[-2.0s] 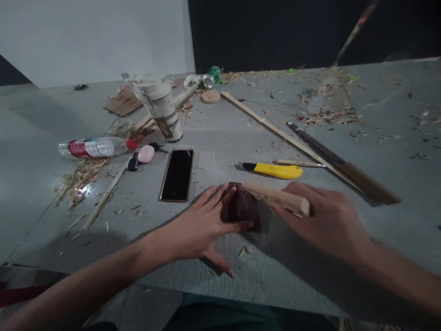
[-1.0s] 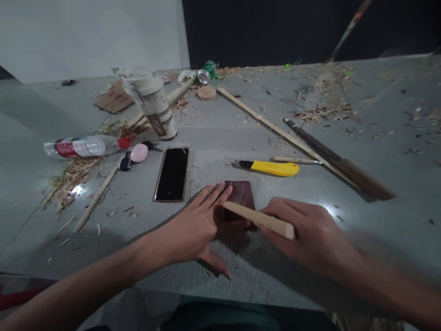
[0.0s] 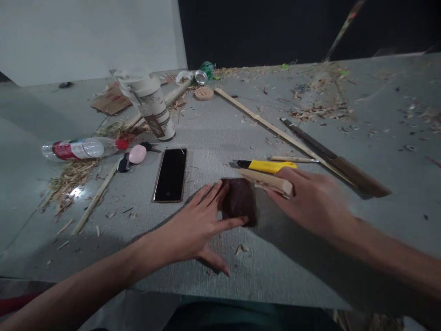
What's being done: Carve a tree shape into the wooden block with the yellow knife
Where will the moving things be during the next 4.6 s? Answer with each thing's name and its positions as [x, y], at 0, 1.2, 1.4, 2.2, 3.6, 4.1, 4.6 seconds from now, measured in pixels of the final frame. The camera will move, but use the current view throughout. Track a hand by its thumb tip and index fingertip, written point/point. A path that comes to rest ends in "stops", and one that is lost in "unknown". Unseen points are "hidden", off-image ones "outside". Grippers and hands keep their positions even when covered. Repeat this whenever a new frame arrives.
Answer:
carved wooden block: [266, 181] [247, 192] [243, 198] [246, 202] [240, 223] [247, 226] [248, 226]
left hand: [226, 281]/[250, 221] [231, 223]/[216, 199] [234, 228]/[223, 186] [235, 246]/[235, 185] [218, 212]/[218, 208] [224, 225]/[219, 222] [223, 225]/[218, 223]
right hand: [267, 201]/[271, 206] [248, 193]/[244, 184] [245, 200]/[241, 187] [250, 215]/[248, 181] [250, 239]/[230, 217] [250, 254]/[247, 231] [248, 256]/[246, 228]

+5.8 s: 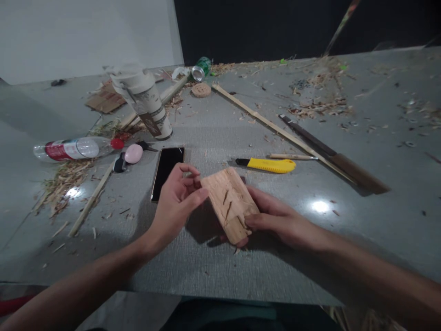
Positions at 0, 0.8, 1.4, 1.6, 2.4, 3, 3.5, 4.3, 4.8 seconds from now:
carved wooden block: [231, 203] [230, 193] [230, 191] [231, 191] [232, 194] [234, 190] [238, 189] [257, 177] [245, 188]
left hand: [210, 192]/[200, 182] [218, 212]/[223, 207] [217, 210]/[214, 211] [217, 210]/[211, 213] [214, 206]/[208, 215] [221, 204]/[213, 216] [216, 200]/[214, 213] [251, 192]/[254, 187] [244, 178]/[241, 175]
right hand: [244, 221]/[224, 190] [239, 214]/[228, 188] [239, 210]/[231, 188] [239, 212]/[232, 188] [238, 214]/[230, 188] [240, 209]/[235, 186] [243, 203]/[236, 178] [266, 192]/[254, 171] [266, 188]/[251, 175]

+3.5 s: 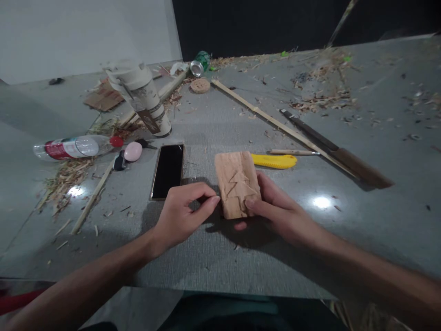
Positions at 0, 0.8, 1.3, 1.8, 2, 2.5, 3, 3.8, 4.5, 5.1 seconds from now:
carved wooden block: [238, 185] [257, 173] [245, 184] [241, 183] [240, 187] [240, 190] [238, 193] [233, 186] [233, 200] [234, 196]
yellow utility knife: [267, 161] [267, 161] [267, 161] [267, 161] [265, 161] [266, 160] [273, 172] [258, 199] [255, 195] [254, 198]
left hand: [216, 196]/[214, 210] [251, 188]/[254, 183] [244, 173]/[241, 171] [239, 174]/[236, 175] [240, 178]/[238, 176] [242, 178]/[244, 174] [248, 187]/[247, 169] [260, 201]/[247, 173] [257, 195]/[243, 177] [262, 203]/[247, 173]
right hand: [243, 199]/[236, 174] [266, 188]/[254, 167] [266, 183]/[251, 171] [276, 169]/[268, 165] [277, 162]/[272, 150] [273, 162]/[269, 155] [272, 175]/[271, 171] [259, 202]/[254, 191] [256, 199]/[257, 192] [256, 202]/[257, 193]

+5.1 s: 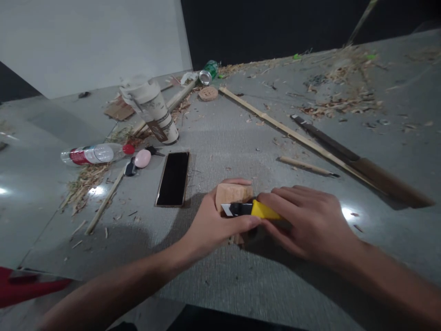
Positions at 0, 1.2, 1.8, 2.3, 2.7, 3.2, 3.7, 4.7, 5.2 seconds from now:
carved wooden block: [235, 210] [234, 214] [232, 216] [233, 216] [236, 218] [239, 221] [240, 223] [237, 221] [234, 218]
yellow utility knife: [259, 211] [260, 208] [258, 207] [260, 206] [263, 207] [268, 209] [272, 212] [265, 210] [259, 209]
left hand: [264, 220]/[250, 185] [263, 215]/[248, 188] [260, 209]/[246, 190] [260, 211]/[248, 190] [263, 217]/[252, 192] [269, 228]/[257, 197] [273, 234]/[261, 202] [264, 219]/[255, 196] [259, 210]/[248, 192]
right hand: [258, 217]/[261, 207] [258, 214]/[261, 206] [255, 211]/[261, 210] [258, 210]/[261, 207] [261, 212]/[262, 203] [265, 216]/[266, 203] [270, 219]/[271, 205] [263, 216]/[265, 206] [257, 212]/[263, 213]

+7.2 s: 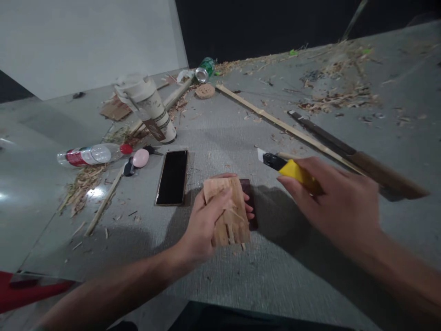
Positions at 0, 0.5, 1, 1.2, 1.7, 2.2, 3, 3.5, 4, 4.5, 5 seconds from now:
carved wooden block: [227, 211] [226, 209] [226, 209] [225, 208] [226, 209] [225, 208] [227, 210] [226, 209] [219, 200] [225, 193] [253, 208]
yellow utility knife: [292, 171] [280, 176] [280, 175] [279, 175] [279, 177] [276, 181] [274, 183] [274, 183] [283, 188] [289, 180] [300, 172]
left hand: [234, 185]/[233, 178] [213, 176]/[239, 185] [213, 174]/[240, 184] [213, 175]/[241, 188] [213, 174]/[243, 191] [213, 173]/[240, 188] [216, 174]/[243, 186] [216, 173]/[241, 184] [202, 170]/[214, 164] [217, 189]/[215, 160] [230, 201]/[229, 188]
right hand: [279, 178]/[288, 173] [271, 182]/[279, 185] [270, 181]/[278, 185] [270, 181]/[278, 186] [270, 182]/[278, 188] [266, 185]/[276, 191] [266, 188]/[272, 192] [265, 187]/[273, 193] [266, 193]/[285, 205] [261, 195]/[271, 201] [271, 183]/[285, 190]

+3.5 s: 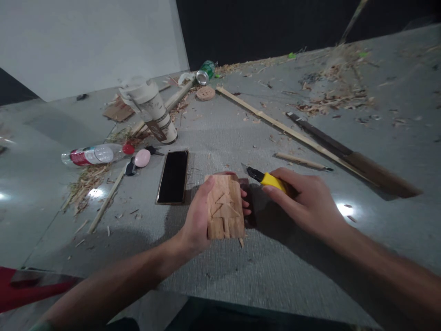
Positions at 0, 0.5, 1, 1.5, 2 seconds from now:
carved wooden block: [225, 207] [217, 198] [223, 191] [250, 205] [252, 204]
yellow utility knife: [271, 182] [279, 187] [285, 179] [295, 171] [291, 170]
left hand: [215, 173]/[239, 183] [202, 169]/[214, 163] [215, 186]/[214, 160] [228, 198]/[227, 186] [217, 176]/[209, 160]
right hand: [262, 186]/[270, 192] [263, 191]/[282, 204] [258, 193]/[268, 199] [268, 182]/[281, 189] [267, 179]/[277, 185]

